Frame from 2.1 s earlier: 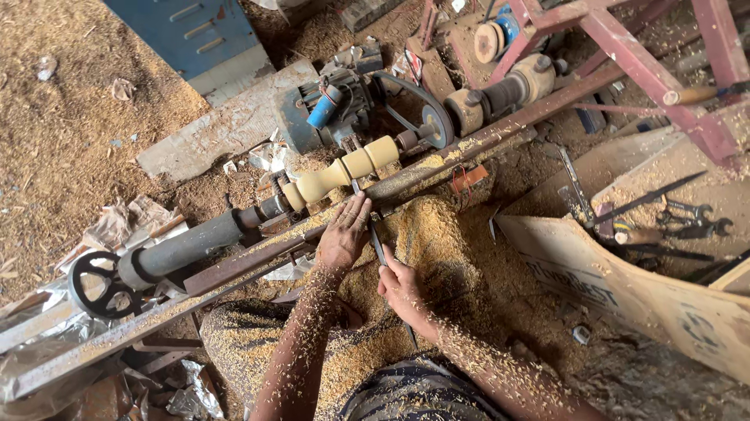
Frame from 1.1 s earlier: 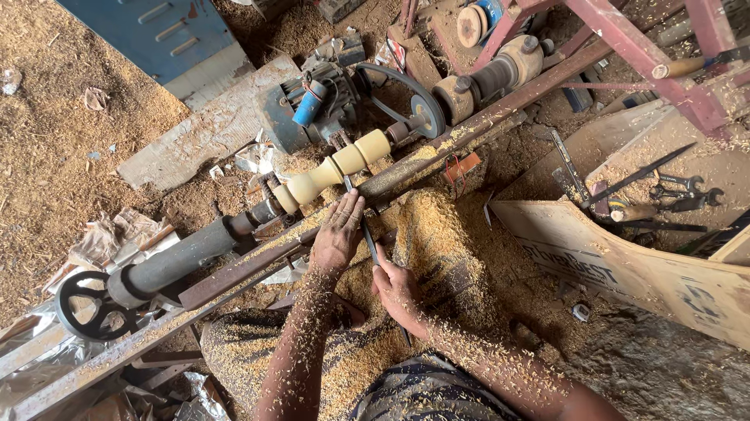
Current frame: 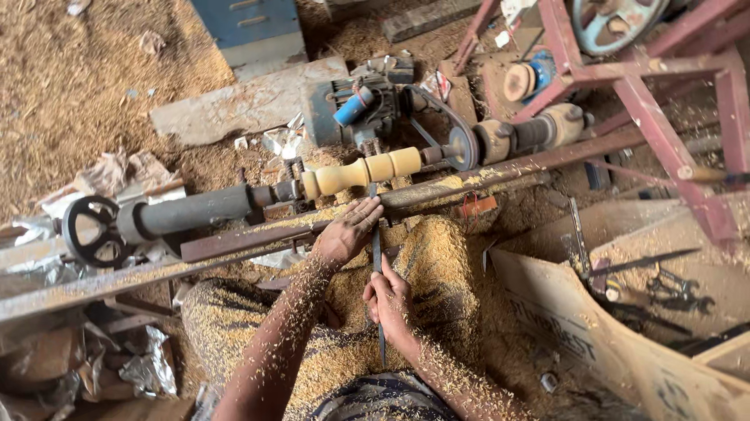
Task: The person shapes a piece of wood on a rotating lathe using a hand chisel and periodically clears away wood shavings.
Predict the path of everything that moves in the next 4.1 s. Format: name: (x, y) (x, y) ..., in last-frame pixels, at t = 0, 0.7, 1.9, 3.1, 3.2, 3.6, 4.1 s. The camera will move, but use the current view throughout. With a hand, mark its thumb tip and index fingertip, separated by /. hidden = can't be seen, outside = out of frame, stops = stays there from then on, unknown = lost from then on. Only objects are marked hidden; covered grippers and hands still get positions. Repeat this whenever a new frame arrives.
long metal hand chisel: (377, 267) (394, 271) (421, 263) (429, 258) (428, 258) (425, 261) (420, 264)
left hand: (368, 232)/(381, 205) (375, 241)/(381, 205) (391, 231)/(388, 200) (400, 230)/(389, 199) (401, 231)/(389, 200) (401, 232)/(390, 200) (386, 231)/(389, 198)
right hand: (376, 277)/(383, 252) (394, 280)/(397, 252) (422, 268)/(418, 242) (430, 263)/(423, 239) (429, 263)/(423, 239) (426, 266)/(421, 241) (420, 268)/(416, 241)

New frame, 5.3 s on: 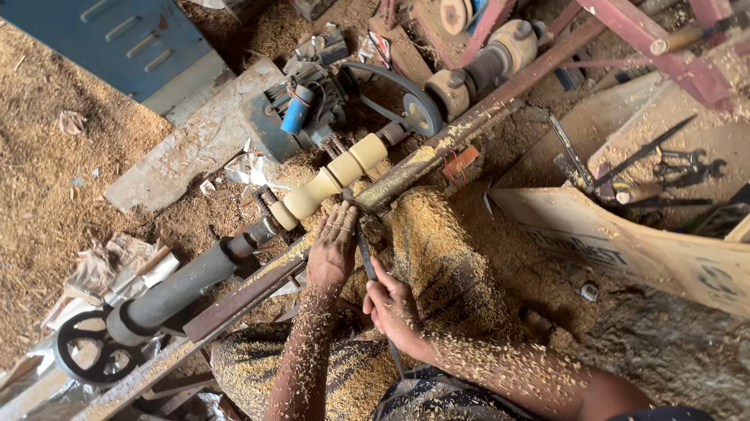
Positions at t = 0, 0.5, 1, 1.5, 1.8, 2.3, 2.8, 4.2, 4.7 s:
long metal hand chisel: (373, 278) (367, 277) (411, 258) (412, 262) (416, 262) (428, 258) (428, 259) (422, 260) (415, 260)
left hand: (348, 243)/(351, 218) (352, 237)/(355, 204) (374, 230)/(377, 200) (381, 230)/(379, 196) (386, 229)/(383, 196) (403, 236)/(389, 198) (402, 234)/(389, 196) (383, 235)/(384, 200) (389, 235)/(381, 200)
right hand: (369, 286)/(370, 257) (365, 284)/(370, 254) (412, 267)/(400, 258) (424, 283)/(416, 256) (426, 282)/(419, 255) (437, 270)/(424, 249) (436, 271)/(427, 250) (429, 271)/(419, 249) (421, 274)/(414, 245)

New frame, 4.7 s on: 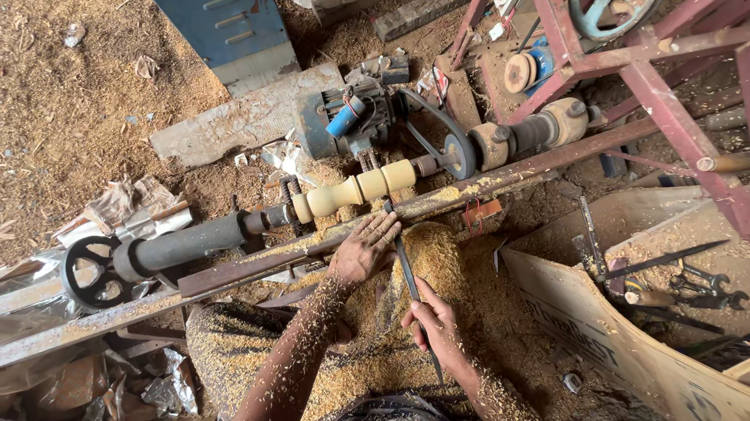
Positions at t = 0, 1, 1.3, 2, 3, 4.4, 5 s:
long metal hand chisel: (414, 290) (394, 293) (395, 292) (387, 293) (410, 293) (476, 272) (478, 271)
left hand: (396, 258)/(398, 223) (386, 255)/(393, 219) (388, 254)/(395, 218) (383, 251)/(393, 218) (393, 254)/(397, 220) (412, 252)/(413, 213) (414, 252)/(416, 212)
right hand: (415, 305)/(417, 276) (394, 307)/(402, 279) (393, 306)/(400, 278) (384, 308)/(394, 279) (411, 308)/(412, 279) (480, 276)/(467, 255) (482, 276)/(468, 253)

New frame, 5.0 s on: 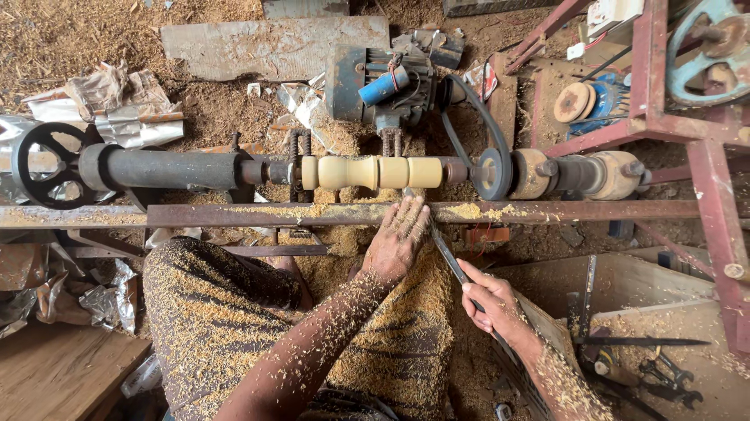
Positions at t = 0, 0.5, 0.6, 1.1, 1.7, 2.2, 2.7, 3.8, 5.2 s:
long metal hand chisel: (464, 282) (456, 285) (451, 287) (438, 287) (438, 285) (426, 285) (404, 284) (373, 272) (408, 286)
left hand: (406, 242)/(424, 204) (408, 239)/(429, 207) (406, 242)/(429, 211) (404, 235)/(426, 206) (401, 234)/(423, 203) (398, 231)/(422, 204) (384, 234)/(405, 213) (353, 232)/(364, 222) (402, 246)/(418, 209)
right hand: (467, 288)/(460, 260) (455, 294)/(451, 267) (450, 296)/(446, 271) (438, 293)/(440, 266) (438, 290)/(440, 263) (426, 293)/(430, 264) (403, 290)/(412, 264) (377, 280)/(393, 258) (398, 294)/(415, 266)

